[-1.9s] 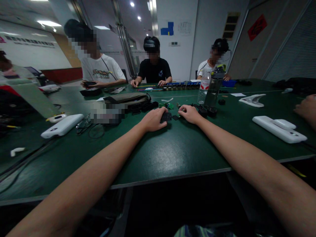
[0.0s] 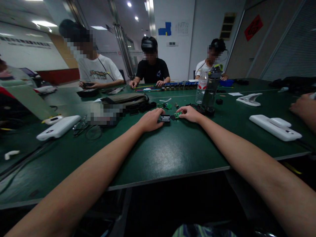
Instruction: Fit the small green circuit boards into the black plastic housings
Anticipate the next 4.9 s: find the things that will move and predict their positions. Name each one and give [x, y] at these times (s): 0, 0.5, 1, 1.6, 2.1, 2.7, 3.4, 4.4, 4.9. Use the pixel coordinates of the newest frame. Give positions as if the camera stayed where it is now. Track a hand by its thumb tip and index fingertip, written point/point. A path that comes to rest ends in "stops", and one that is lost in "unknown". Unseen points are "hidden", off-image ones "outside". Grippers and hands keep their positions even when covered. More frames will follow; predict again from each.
right hand: [179, 117]/[175, 114] [178, 116]/[175, 114] [177, 116]/[175, 114] [177, 117]/[174, 114] [177, 115]/[175, 114] [178, 112]/[175, 112] [180, 109]/[178, 110] [179, 112]/[176, 108] [179, 111]/[176, 107]

